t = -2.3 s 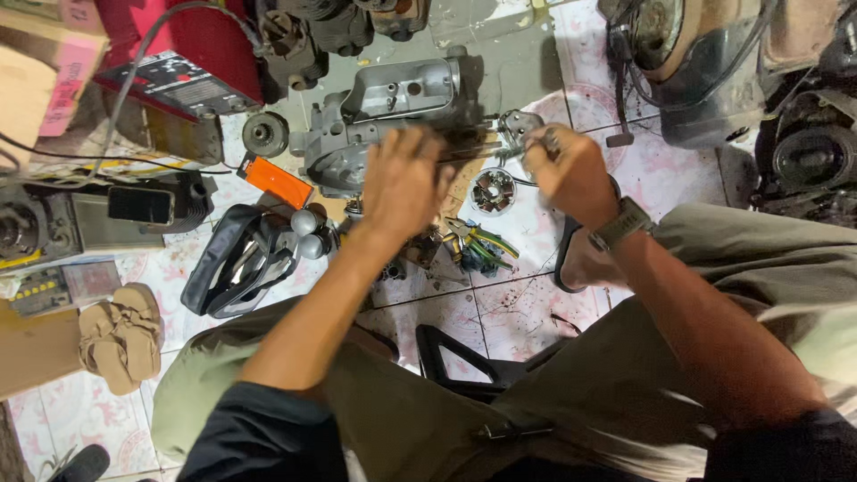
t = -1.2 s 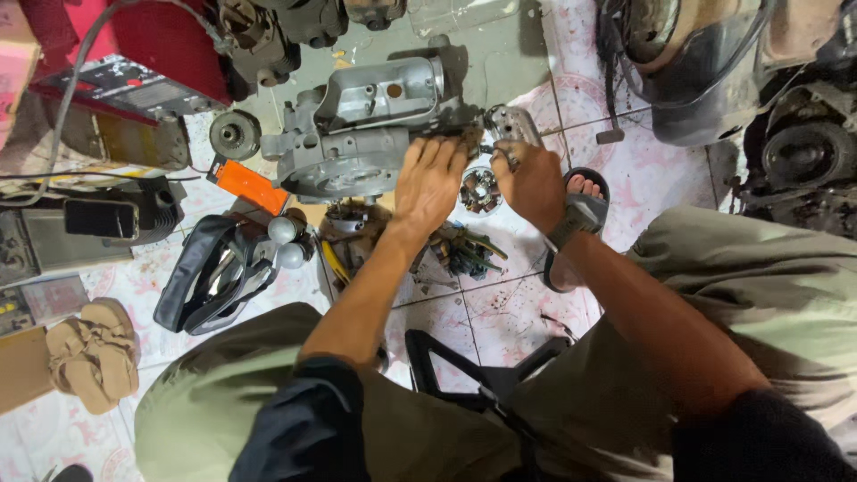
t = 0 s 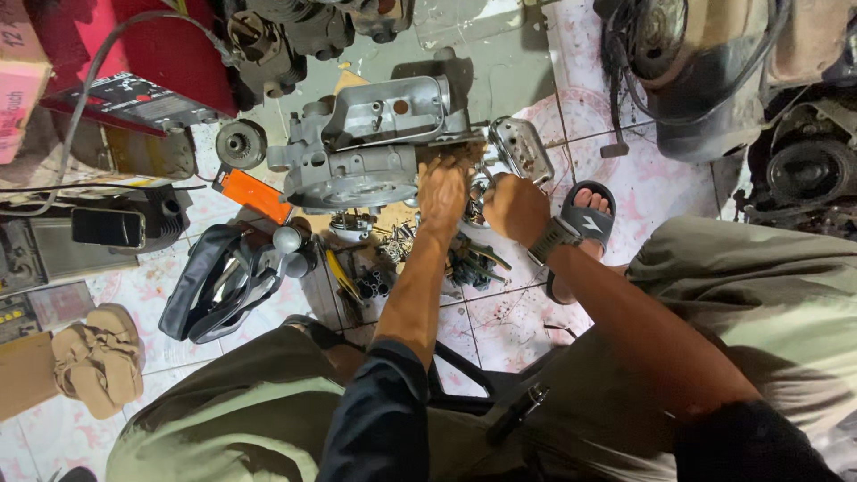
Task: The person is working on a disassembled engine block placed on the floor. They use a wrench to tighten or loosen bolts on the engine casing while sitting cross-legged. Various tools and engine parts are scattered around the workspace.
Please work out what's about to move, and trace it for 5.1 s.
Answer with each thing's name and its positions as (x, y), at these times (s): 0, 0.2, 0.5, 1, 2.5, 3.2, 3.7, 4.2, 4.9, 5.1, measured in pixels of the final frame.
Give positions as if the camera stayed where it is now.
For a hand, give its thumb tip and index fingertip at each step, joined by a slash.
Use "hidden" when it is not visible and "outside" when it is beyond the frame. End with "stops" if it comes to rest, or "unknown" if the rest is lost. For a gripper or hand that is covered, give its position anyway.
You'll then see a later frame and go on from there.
metal wrench: (487, 179) (488, 181) (489, 182) (490, 187) (488, 196) (485, 191) (498, 197) (503, 180) (497, 183) (491, 191)
right hand: (494, 194)/(498, 193) (496, 202)/(497, 200) (493, 207)/(495, 206) (494, 212)/(497, 193) (491, 219)/(494, 212) (486, 214)/(490, 212) (507, 212)/(506, 210) (510, 180)/(512, 172) (501, 186)/(506, 182) (495, 214)/(504, 202)

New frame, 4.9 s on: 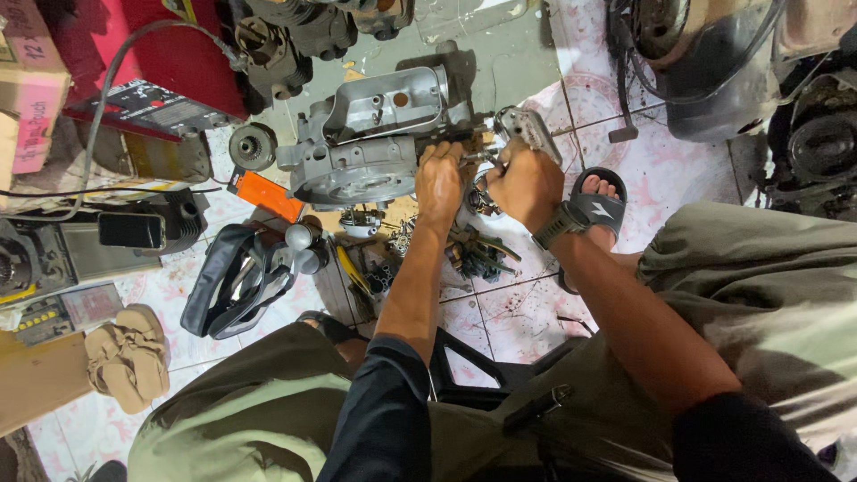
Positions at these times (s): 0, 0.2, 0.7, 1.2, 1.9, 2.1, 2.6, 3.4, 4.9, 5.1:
metal wrench: (497, 163) (492, 173) (498, 178) (520, 146) (504, 136) (504, 151) (496, 174) (514, 155) (490, 173) (491, 172)
right hand: (501, 166)/(506, 162) (497, 195)/(506, 183) (502, 211)/(511, 200) (518, 147)/(518, 143) (497, 139)/(506, 131) (505, 151)/(511, 148) (501, 194)/(509, 186) (520, 164)/(521, 159) (490, 197)/(503, 179) (494, 195)/(502, 186)

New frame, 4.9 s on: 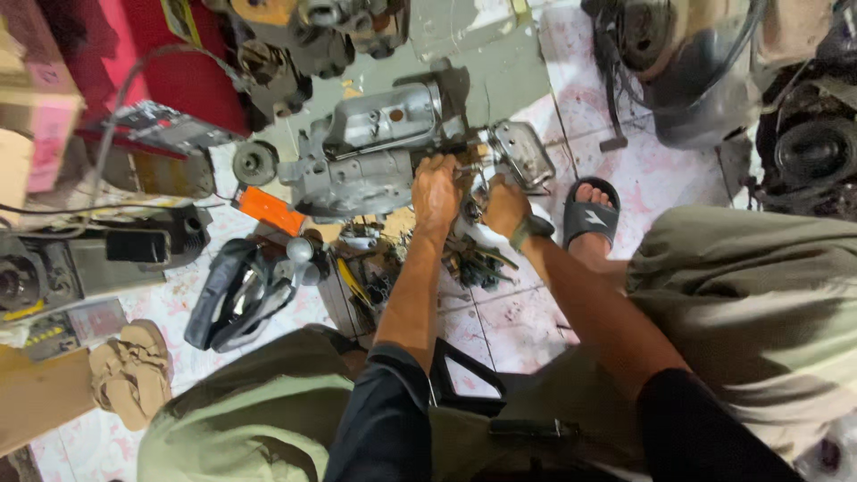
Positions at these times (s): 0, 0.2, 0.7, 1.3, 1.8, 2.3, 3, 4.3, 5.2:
metal wrench: (485, 182) (485, 181) (498, 185) (500, 175) (487, 180) (486, 185) (499, 172) (486, 184) (502, 159)
right hand: (486, 206)/(497, 188) (489, 204)/(496, 195) (504, 217)/(509, 206) (509, 180)/(514, 174) (491, 199)/(501, 189) (489, 219)/(499, 209) (509, 178)/(512, 177) (483, 216)/(502, 189) (506, 159)/(504, 152)

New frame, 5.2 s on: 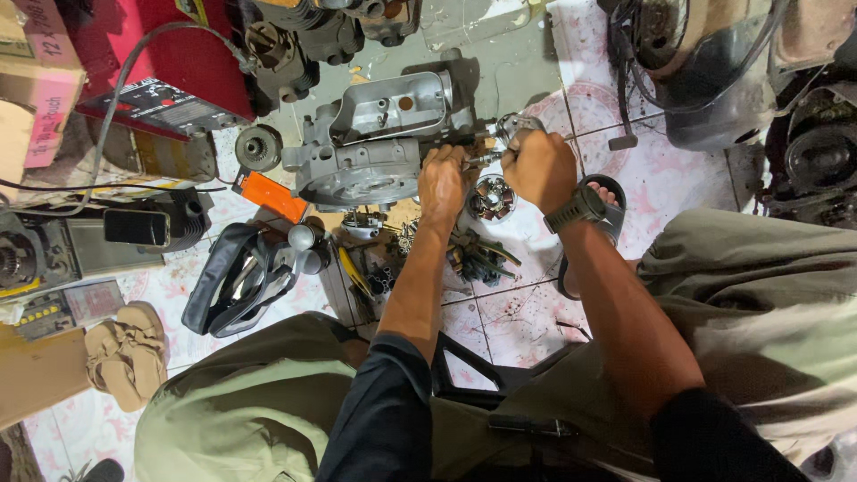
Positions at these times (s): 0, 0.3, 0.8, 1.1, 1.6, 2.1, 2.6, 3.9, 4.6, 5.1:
metal wrench: (510, 153) (505, 142) (501, 171) (495, 176) (504, 175) (510, 159) (499, 166) (499, 175) (503, 177) (511, 167)
right hand: (514, 154)/(513, 146) (503, 142)/(510, 142) (511, 177)/(515, 176) (499, 200)/(509, 189) (510, 201)/(511, 205) (513, 155)/(508, 154) (509, 169)/(509, 163) (497, 188)/(494, 186) (504, 186)/(503, 184) (515, 175)/(512, 169)

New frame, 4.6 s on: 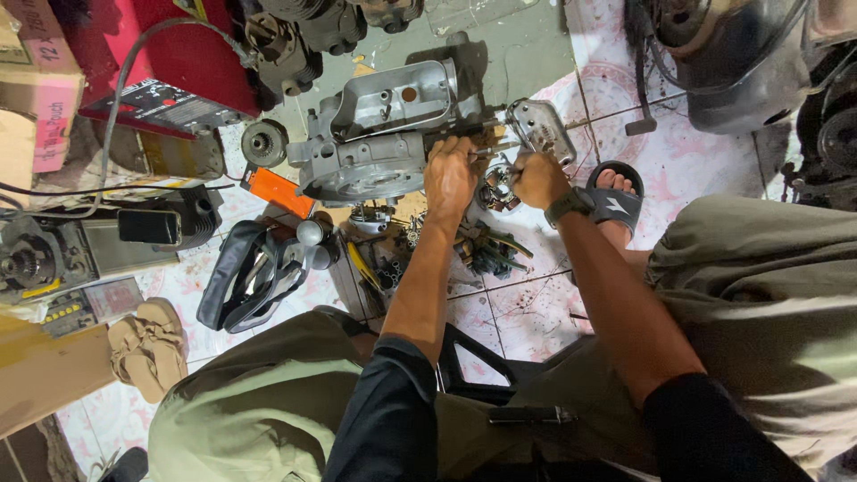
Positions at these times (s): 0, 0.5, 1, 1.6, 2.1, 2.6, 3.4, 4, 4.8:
metal wrench: (512, 166) (520, 157) (515, 149) (519, 165) (524, 156) (509, 160) (502, 157) (499, 156) (529, 133)
right hand: (513, 176)/(513, 173) (523, 165)/(520, 159) (517, 148)/(511, 138) (506, 189)/(515, 179) (529, 162)/(528, 159) (517, 174)/(520, 171) (504, 182)/(506, 159) (502, 169)/(498, 144) (507, 143)/(501, 142)

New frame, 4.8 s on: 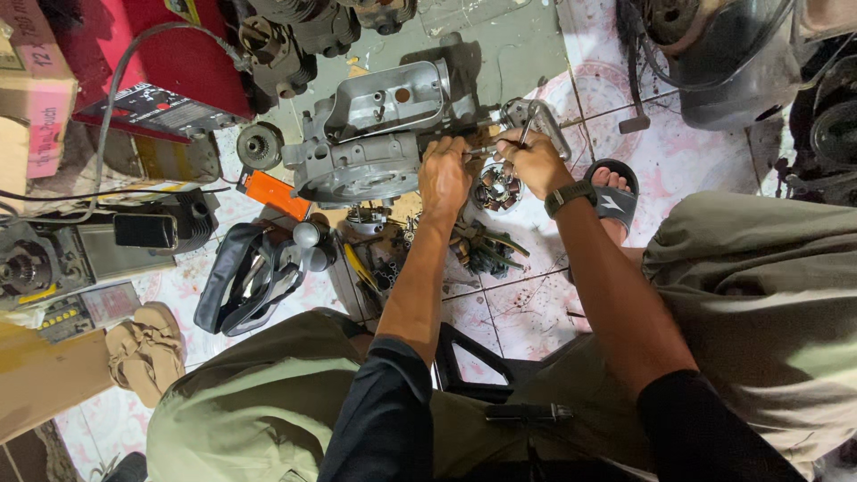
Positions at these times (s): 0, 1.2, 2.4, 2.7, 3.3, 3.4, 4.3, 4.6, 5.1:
metal wrench: (524, 131) (503, 142) (521, 145) (519, 142) (505, 142) (505, 147) (511, 168) (520, 148) (511, 134)
right hand: (501, 142)/(496, 141) (508, 143)/(503, 138) (525, 148)/(518, 149) (514, 143)/(512, 133) (510, 145)/(505, 140) (512, 150)/(510, 147) (516, 182)/(514, 176) (520, 146)/(512, 141) (513, 140)/(515, 134)

